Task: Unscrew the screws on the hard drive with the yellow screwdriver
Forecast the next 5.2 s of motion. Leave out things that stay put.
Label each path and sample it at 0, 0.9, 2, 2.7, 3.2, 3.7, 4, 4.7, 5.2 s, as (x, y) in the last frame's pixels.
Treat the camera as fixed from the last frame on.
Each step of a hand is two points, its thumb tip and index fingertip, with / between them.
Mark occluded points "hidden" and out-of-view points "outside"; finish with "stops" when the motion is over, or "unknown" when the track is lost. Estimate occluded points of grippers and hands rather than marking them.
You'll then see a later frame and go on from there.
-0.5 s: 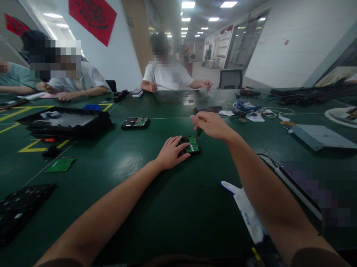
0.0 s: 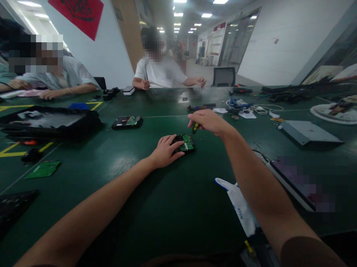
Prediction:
left hand: (183, 153)/(184, 142) (185, 151)/(187, 140) (183, 152)/(182, 142) (177, 141)/(175, 142) (173, 138)/(169, 150) (171, 141)/(176, 146) (185, 152)/(188, 144) (185, 155)/(191, 146) (188, 155)/(191, 144)
right hand: (186, 113)/(190, 125) (191, 111)/(190, 122) (189, 112)/(190, 119) stops

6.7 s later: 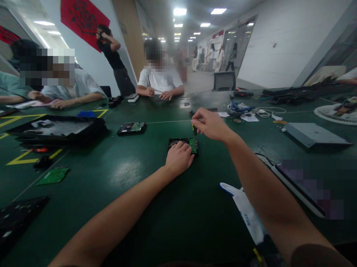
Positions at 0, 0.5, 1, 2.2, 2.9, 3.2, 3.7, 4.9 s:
left hand: (194, 155)/(192, 152) (200, 155)/(192, 152) (197, 154)/(190, 149) (189, 153)/(187, 145) stops
right hand: (191, 122)/(194, 121) (191, 122)/(195, 118) (193, 124)/(194, 119) (189, 123)/(189, 120) (189, 123)/(188, 120) (189, 123)/(189, 120) (188, 123)/(187, 122) (190, 122)/(191, 119)

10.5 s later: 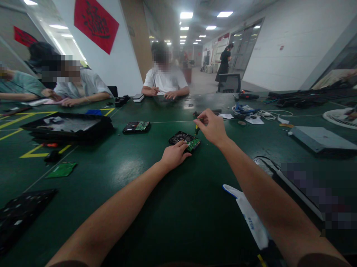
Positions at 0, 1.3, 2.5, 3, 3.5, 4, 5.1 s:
left hand: (190, 153)/(189, 146) (190, 153)/(189, 145) (192, 153)/(189, 145) (192, 153)/(189, 145) (192, 152)/(189, 146) (190, 147)/(190, 147) (187, 145)/(188, 147)

